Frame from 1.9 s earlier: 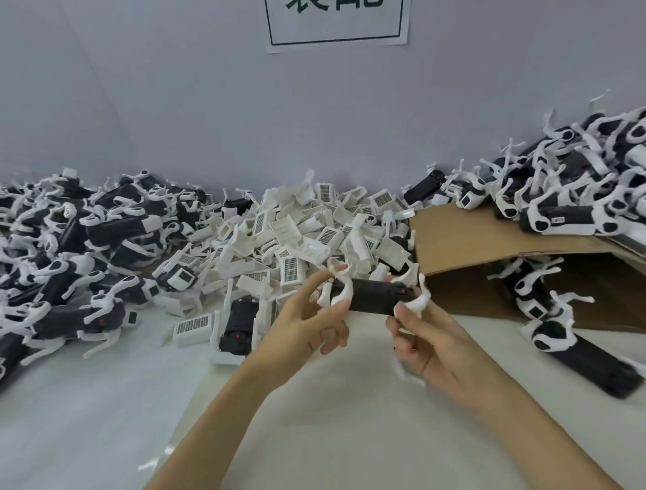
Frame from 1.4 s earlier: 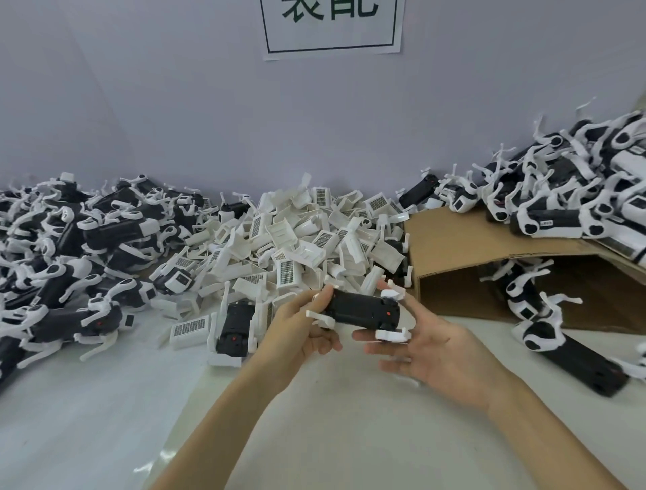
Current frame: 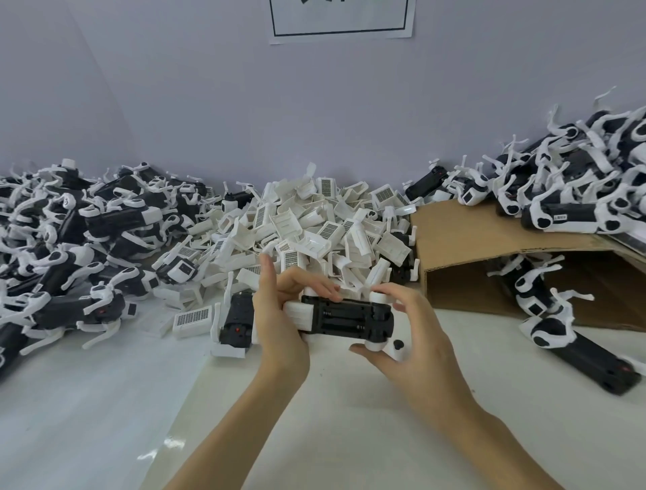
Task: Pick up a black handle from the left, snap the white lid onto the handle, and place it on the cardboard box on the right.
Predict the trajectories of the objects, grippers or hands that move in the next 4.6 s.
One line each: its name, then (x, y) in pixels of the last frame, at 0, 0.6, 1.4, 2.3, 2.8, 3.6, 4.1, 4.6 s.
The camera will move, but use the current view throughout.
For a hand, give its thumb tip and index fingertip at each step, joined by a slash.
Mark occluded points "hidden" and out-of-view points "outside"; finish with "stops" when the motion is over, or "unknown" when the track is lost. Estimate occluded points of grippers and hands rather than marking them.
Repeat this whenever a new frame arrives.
black handle with white legs: (343, 318) (357, 313) (330, 323) (286, 278) (284, 281) (362, 351) (358, 341) (337, 313)
white lid with black grid: hidden hidden hidden (292, 333) (296, 323) (382, 286) (392, 283) (389, 289)
left hand: (268, 256)/(325, 302) (343, 264)/(338, 293) (272, 259)/(321, 294) (218, 242)/(267, 255) (216, 244)/(259, 253) (364, 290)/(379, 295) (357, 283)/(359, 291) (287, 253)/(327, 283)
right hand: (352, 351)/(375, 290) (384, 298)/(370, 337) (329, 378)/(353, 312) (329, 347)/(327, 322) (300, 325)/(304, 321) (395, 299)/(387, 288) (413, 289)/(397, 303) (408, 291)/(396, 291)

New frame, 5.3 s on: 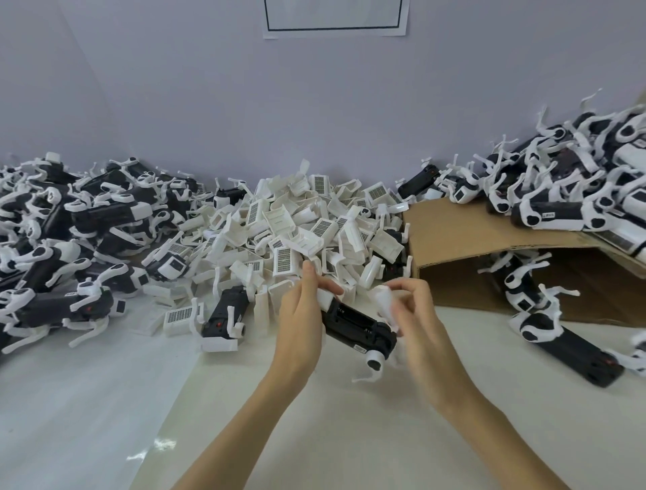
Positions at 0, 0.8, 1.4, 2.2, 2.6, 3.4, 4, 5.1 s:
black handle with white legs: (354, 327) (367, 314) (364, 312) (375, 304) (362, 309) (366, 304) (361, 311) hidden
white lid with black grid: (383, 302) (372, 302) (369, 302) (382, 308) (373, 318) (375, 307) (371, 309) hidden
left hand: (304, 258)/(343, 293) (369, 317)/(362, 284) (359, 320)/(362, 292) (362, 297)/(346, 251) (363, 319)/(360, 289) (367, 288)/(358, 282) (364, 288)/(344, 284) (304, 264)/(306, 265)
right hand: (390, 296)/(383, 291) (363, 327)/(369, 287) (367, 328)/(370, 291) (371, 328)/(384, 295) (371, 325)/(367, 302) (370, 323)/(370, 295) (357, 339)/(362, 285) (364, 290)/(335, 297)

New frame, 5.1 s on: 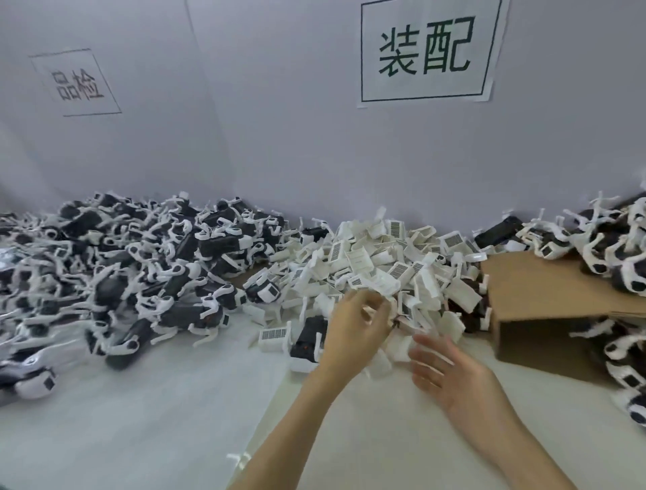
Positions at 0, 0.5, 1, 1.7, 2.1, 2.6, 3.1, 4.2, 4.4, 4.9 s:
black handle with white legs: (262, 288) (266, 275) (370, 261) (440, 351) (444, 357) (436, 346) (455, 371) (407, 366) (398, 362) (399, 345)
left hand: (383, 303)/(384, 305) (274, 289)/(265, 290) (364, 265)/(375, 260) (425, 345)/(406, 324) (392, 322)/(419, 325) (413, 320)/(416, 318) (455, 377)/(453, 312) (353, 300)/(393, 339) (342, 297)/(386, 332) (386, 317)/(375, 323)
right hand: (440, 335)/(410, 338) (434, 334)/(406, 342) (460, 325)/(436, 314) (471, 350)/(454, 350) (467, 385)/(470, 325) (474, 346)/(442, 334) (435, 390)/(436, 349) (411, 408)/(427, 344) (401, 401)/(434, 332) (460, 338)/(441, 318)

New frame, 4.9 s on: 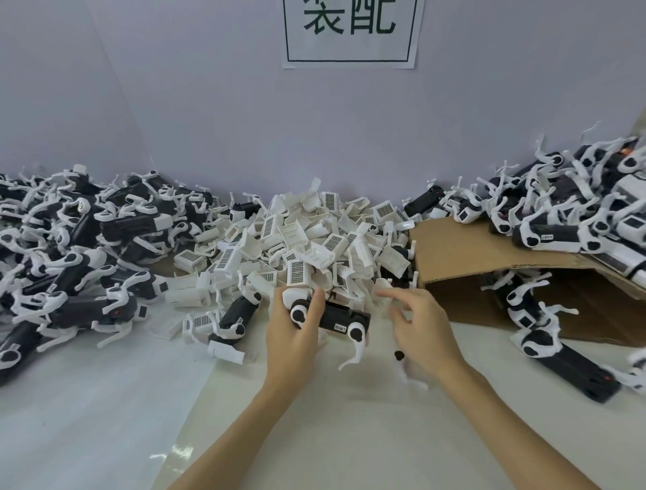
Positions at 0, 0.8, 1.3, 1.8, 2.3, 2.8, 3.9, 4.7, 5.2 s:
black handle with white legs: (333, 316) (344, 322) (357, 336) (357, 335) (351, 341) (368, 331) (366, 330) (341, 343) (465, 159)
white lid with black grid: (383, 289) (396, 302) (370, 319) (372, 320) (353, 325) (371, 319) (367, 333) (341, 342) (479, 154)
left hand: (320, 290)/(310, 298) (334, 296)/(324, 304) (340, 301)/(332, 313) (325, 294)/(324, 317) (323, 292)/(324, 316) (366, 339)/(371, 299) (367, 331)/(349, 292) (323, 291)/(328, 308) (287, 278)/(277, 278)
right hand: (392, 303)/(375, 286) (407, 297)/(400, 294) (389, 310)/(373, 306) (373, 325)/(370, 306) (340, 357)/(350, 304) (362, 342)/(364, 302) (357, 352)/(368, 322) (353, 337)/(345, 315) (487, 169)/(453, 180)

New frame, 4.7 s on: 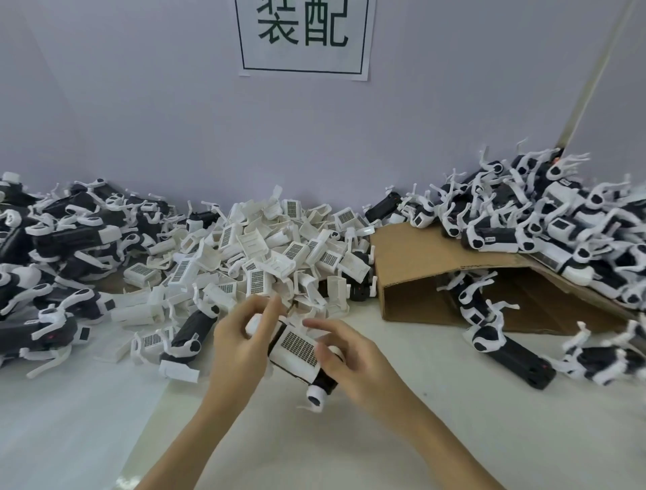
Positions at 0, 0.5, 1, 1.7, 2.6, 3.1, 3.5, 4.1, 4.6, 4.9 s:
black handle with white legs: (297, 354) (413, 169) (515, 174) stops
black handle with white legs: (192, 334) (192, 334) (197, 317) (323, 328) (323, 321) (331, 318) (320, 316) (299, 315) (313, 317) (318, 324)
white lid with black grid: (297, 353) (425, 164) (512, 178) stops
left hand: (279, 301)/(285, 318) (243, 289)/(233, 290) (207, 315)/(189, 288) (314, 342)/(322, 300) (304, 329)/(304, 287) (284, 293)/(312, 310) (299, 309)/(306, 300) (314, 332)/(310, 317) (311, 356)/(308, 300) (284, 296)/(307, 311)
right hand: (309, 346)/(303, 324) (431, 177)/(403, 187) (369, 297)/(350, 304) (332, 317)/(323, 316) (371, 294)/(325, 313) (358, 314)/(356, 289) (343, 317)/(346, 290) (358, 303)/(339, 295) (341, 322)/(322, 326) (342, 321)/(329, 321)

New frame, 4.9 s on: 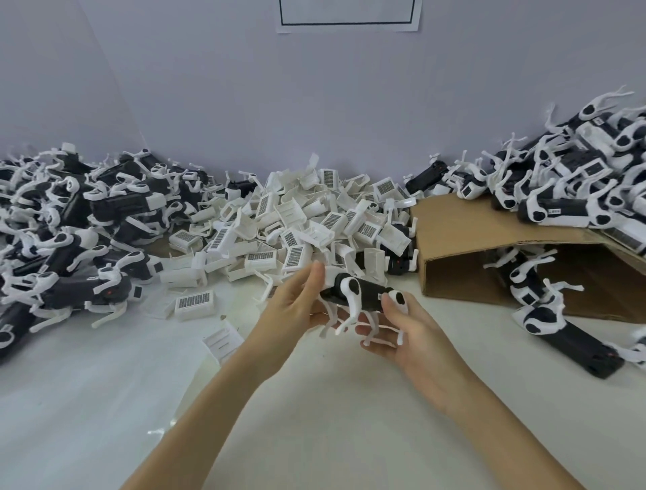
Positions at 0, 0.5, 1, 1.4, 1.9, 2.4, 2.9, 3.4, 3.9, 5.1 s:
black handle with white legs: (359, 293) (342, 301) (326, 295) (296, 281) (316, 296) (325, 306) (334, 312) (332, 308) (339, 314) (352, 315)
white lid with black grid: (369, 302) (369, 302) (369, 302) (369, 302) (386, 289) (379, 314) (382, 305) (384, 288) (406, 304) (394, 294)
left hand: (324, 263)/(346, 280) (282, 248)/(334, 275) (299, 248)/(313, 260) (262, 241)/(269, 257) (293, 252)/(294, 267) (311, 262)/(307, 276) (320, 267)/(314, 280) (313, 261)/(313, 276) (317, 267)/(318, 281) (302, 268)/(337, 284)
right hand: (383, 293)/(368, 292) (366, 306)/(367, 275) (333, 328)/(351, 280) (366, 328)/(358, 306) (376, 306)/(399, 280) (383, 313)/(384, 294) (391, 287)/(387, 296) (397, 282)/(381, 286) (412, 275)/(389, 289) (380, 290)/(381, 264)

